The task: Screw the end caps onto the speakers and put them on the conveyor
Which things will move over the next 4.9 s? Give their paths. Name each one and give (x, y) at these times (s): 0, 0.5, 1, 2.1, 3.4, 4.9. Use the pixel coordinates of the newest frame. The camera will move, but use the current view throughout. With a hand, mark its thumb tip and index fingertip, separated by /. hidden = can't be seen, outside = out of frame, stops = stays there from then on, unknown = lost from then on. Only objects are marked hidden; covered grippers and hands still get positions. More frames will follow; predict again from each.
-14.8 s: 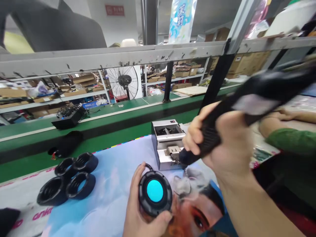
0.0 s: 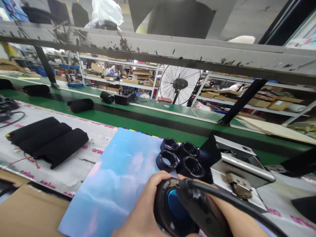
black electric screwdriver: hidden outside (300, 211) hidden hidden hidden
black cylindrical speaker with blue end: (174, 207) (171, 201) (213, 206) (230, 210) (234, 211) (228, 213)
left hand: outside/(172, 176) (197, 230)/(166, 171) (218, 194)/(203, 179) outside/(223, 182) outside/(228, 185) outside/(212, 169)

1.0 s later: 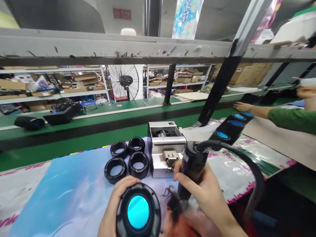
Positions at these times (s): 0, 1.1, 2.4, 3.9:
black electric screwdriver: (192, 168) (244, 103) hidden hidden
black cylindrical speaker with blue end: (139, 212) (151, 205) (151, 206) (151, 208)
left hand: (141, 195)/(134, 181) (167, 226)/(148, 175) (170, 230)/(149, 177) outside/(142, 165)

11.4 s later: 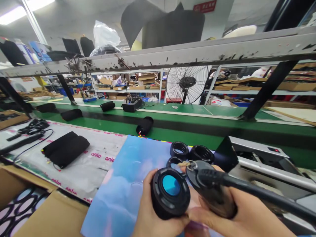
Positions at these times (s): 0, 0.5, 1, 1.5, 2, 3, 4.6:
black electric screwdriver: (211, 188) (211, 181) (202, 187) (198, 193) (197, 192) hidden hidden
black cylindrical speaker with blue end: (170, 193) (170, 201) (169, 202) (169, 202) (168, 201) (168, 207) hidden
black ring end cap: hidden (180, 188) (175, 196) (174, 199) (176, 199) (179, 204) hidden
left hand: (189, 216)/(160, 170) (178, 226)/(164, 173) outside/(171, 173) outside/(169, 175) outside/(167, 172) outside/(163, 172) unknown
right hand: (189, 209)/(175, 175) (188, 203)/(181, 171) (193, 215)/(182, 189) (195, 222)/(186, 202) (192, 222)/(175, 182) unknown

